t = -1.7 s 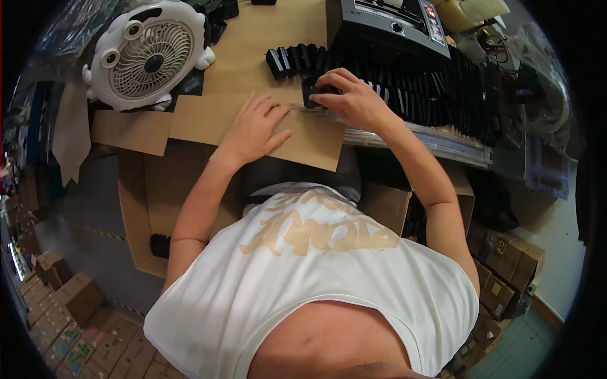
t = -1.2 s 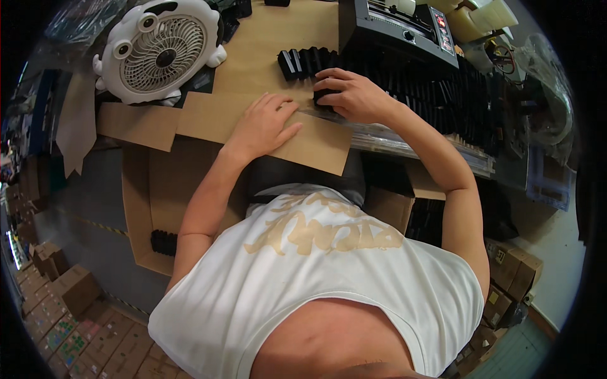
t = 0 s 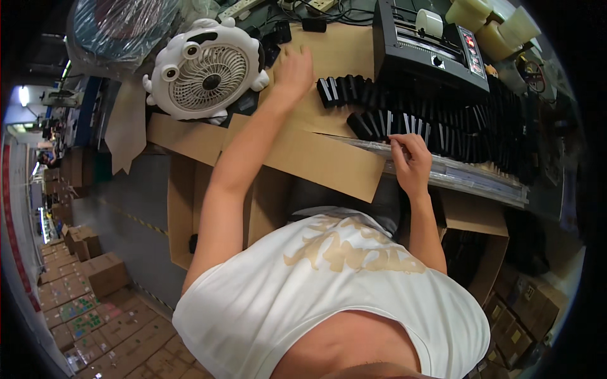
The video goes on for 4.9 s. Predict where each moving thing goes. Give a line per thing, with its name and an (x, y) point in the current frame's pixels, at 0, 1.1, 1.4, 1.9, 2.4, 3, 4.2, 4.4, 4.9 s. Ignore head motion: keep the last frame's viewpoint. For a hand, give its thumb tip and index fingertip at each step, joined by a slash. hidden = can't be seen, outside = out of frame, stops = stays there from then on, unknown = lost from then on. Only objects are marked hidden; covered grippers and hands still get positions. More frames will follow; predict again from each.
black plug-in charger: (283, 33) (344, 135) (346, 150) (350, 146) (356, 149) (356, 148) (314, 90) stops
left hand: (304, 64)/(301, 55) (335, 130)/(338, 115) (336, 141)/(341, 128) (351, 149)/(363, 124) (346, 163)/(364, 124) (359, 168)/(366, 127) (315, 82)/(301, 88) (316, 80)/(303, 87) (312, 84)/(308, 93)
right hand: (394, 143)/(391, 139) (469, 77)/(477, 73) (457, 95)/(451, 100) (390, 129)/(390, 132) (364, 154)/(369, 152) (361, 154)/(366, 136) (379, 159)/(379, 146) (378, 159)/(377, 149) (375, 160)/(373, 152)

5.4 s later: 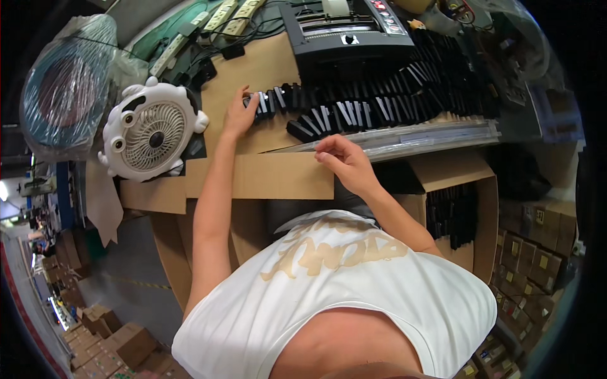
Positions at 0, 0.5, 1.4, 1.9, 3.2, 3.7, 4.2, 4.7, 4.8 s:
black plug-in charger: (232, 51) (232, 51) (232, 51) (237, 52) (301, 159) (302, 153) stops
left hand: (251, 95)/(248, 93) (264, 99)/(261, 92) (255, 96)/(250, 89) (232, 55)/(231, 44) (302, 164)/(302, 151) (294, 146)/(312, 146) (300, 153)/(316, 150) (303, 158)/(313, 155) (303, 159)/(313, 157)
right hand: (321, 158)/(317, 152) (319, 161)/(315, 154) (326, 160)/(322, 153) (354, 151)/(350, 144) (369, 61)/(367, 65) (316, 135)/(319, 140) (311, 143)/(316, 143) (309, 149)/(311, 141) (309, 154)/(305, 145)

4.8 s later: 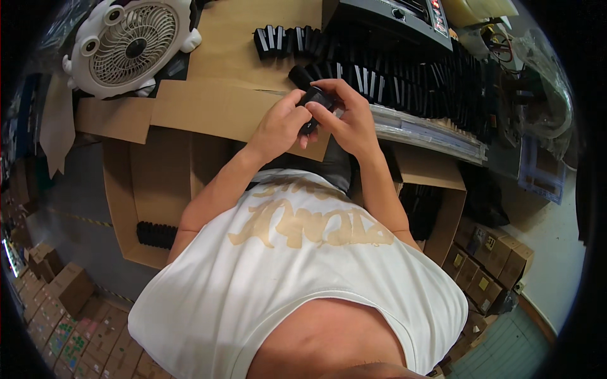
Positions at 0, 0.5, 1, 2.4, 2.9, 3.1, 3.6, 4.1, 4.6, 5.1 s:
black plug-in charger: (314, 108) (302, 96) (292, 72) (303, 78) (306, 77) (297, 75) stops
black plug-in charger: hidden hidden hidden hidden hidden hidden outside (244, 20) (291, 89) (328, 137)
left hand: (307, 110)/(319, 111) (285, 106)/(296, 99) (281, 75)/(281, 64) (289, 72)/(300, 61) (290, 73)/(301, 62) (279, 72)/(292, 63) (232, 9)/outside outside (272, 102)/(288, 73) (313, 129)/(323, 121)
right hand: (315, 107)/(313, 96) (316, 101)/(310, 89) (319, 96)/(300, 87) (372, 109)/(368, 102) (371, 110)/(366, 102) (369, 110)/(365, 101) (370, 110)/(367, 102) (395, 92)/(396, 82) (428, 32)/(435, 29) (407, 44)/(400, 49)

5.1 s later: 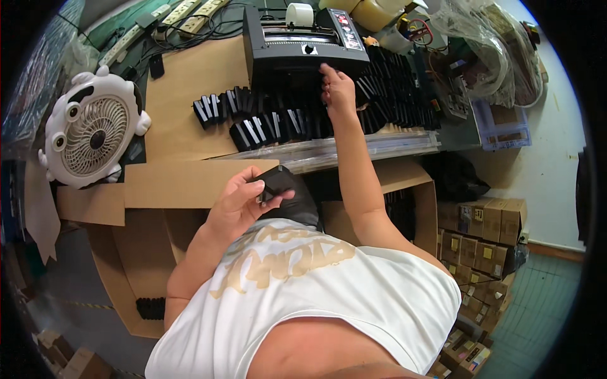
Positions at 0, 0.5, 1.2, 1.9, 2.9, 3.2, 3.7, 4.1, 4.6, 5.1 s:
black plug-in charger: (273, 184) (264, 158) (262, 161) (262, 161) (234, 163) (217, 154) (225, 137) stops
left hand: (257, 181)/(266, 171) (249, 151)/(266, 142) (249, 155)/(267, 145) (253, 159)/(266, 147) (221, 160)/(231, 149) (213, 148)/(206, 132) (221, 131)/(214, 123) (220, 134)/(219, 124) (221, 137)/(219, 115) (168, 60)/(163, 59)
right hand: (326, 70)/(322, 76) (282, 134)/(282, 139) (272, 146)/(274, 151) (268, 159)/(272, 139) (253, 173)/(242, 158) (245, 169)/(233, 152) (278, 161)/(270, 151) (279, 161)/(271, 152) (278, 163)/(272, 153) (295, 160)/(289, 152)

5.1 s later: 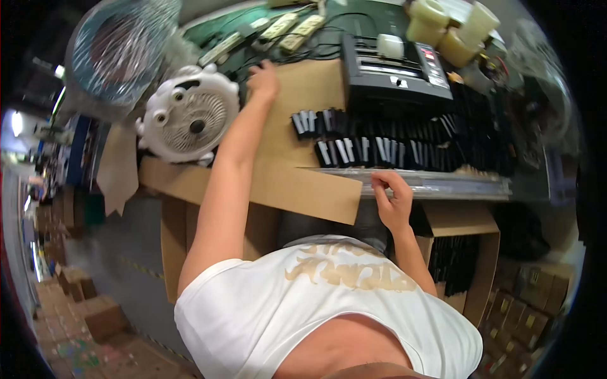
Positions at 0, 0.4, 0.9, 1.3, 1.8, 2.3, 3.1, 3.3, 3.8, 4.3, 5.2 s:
black plug-in charger: (263, 66) (269, 66) (295, 127) (318, 164) (324, 167) (325, 168) (317, 177) (299, 180) (307, 148) (314, 153) hidden
left hand: (269, 72)/(264, 70) (269, 77)/(263, 70) (288, 132)/(297, 124) (317, 174)/(316, 142) (319, 188)/(330, 144) (329, 186)/(332, 147) (320, 190)/(321, 153) (304, 183)/(307, 155) (307, 149)/(298, 144) (315, 148)/(304, 157) (240, 286)/(231, 300)
right hand: (376, 185)/(372, 177) (430, 114)/(441, 100) (431, 105)/(437, 102) (399, 109)/(396, 113) (333, 170)/(338, 170) (334, 172)/(339, 170) (320, 191)/(318, 154) (308, 201)/(302, 162) (361, 174)/(358, 163) (365, 176)/(363, 169) (360, 156)/(355, 152)

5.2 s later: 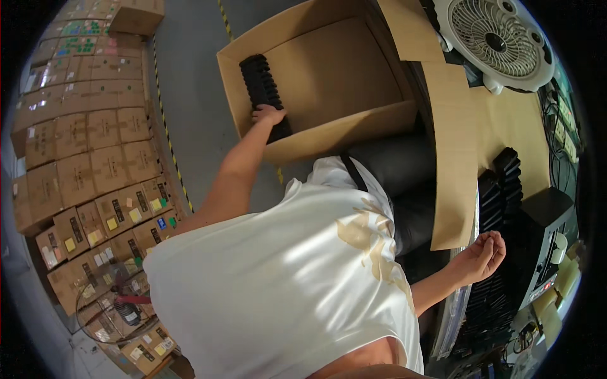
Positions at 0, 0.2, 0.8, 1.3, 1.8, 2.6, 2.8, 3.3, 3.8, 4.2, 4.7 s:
bunch of black chargers: (274, 123) (274, 123) (278, 109) (362, 85) stops
black plug-in charger: hidden hidden hidden hidden (318, 79) (497, 196) (486, 201) (474, 185) (475, 216) stops
left hand: (282, 112)/(258, 109) (286, 110)/(253, 114) (287, 109)/(269, 117) (332, 92)/(325, 86) (321, 68)/(317, 62) (502, 194)/(504, 196) (492, 198)/(493, 198) (479, 183)/(482, 186) (481, 215)/(481, 217) (485, 209)/(482, 223) (477, 216)/(476, 221)
right hand: (491, 242)/(495, 237) (489, 240)/(494, 234) (490, 240)/(495, 235) (484, 248)/(490, 243) (504, 270)/(511, 267) (525, 272)/(534, 273) (524, 278)/(531, 284) (524, 290)/(527, 294) (517, 270)/(513, 266) (485, 235)/(483, 234) (479, 226)/(478, 230)

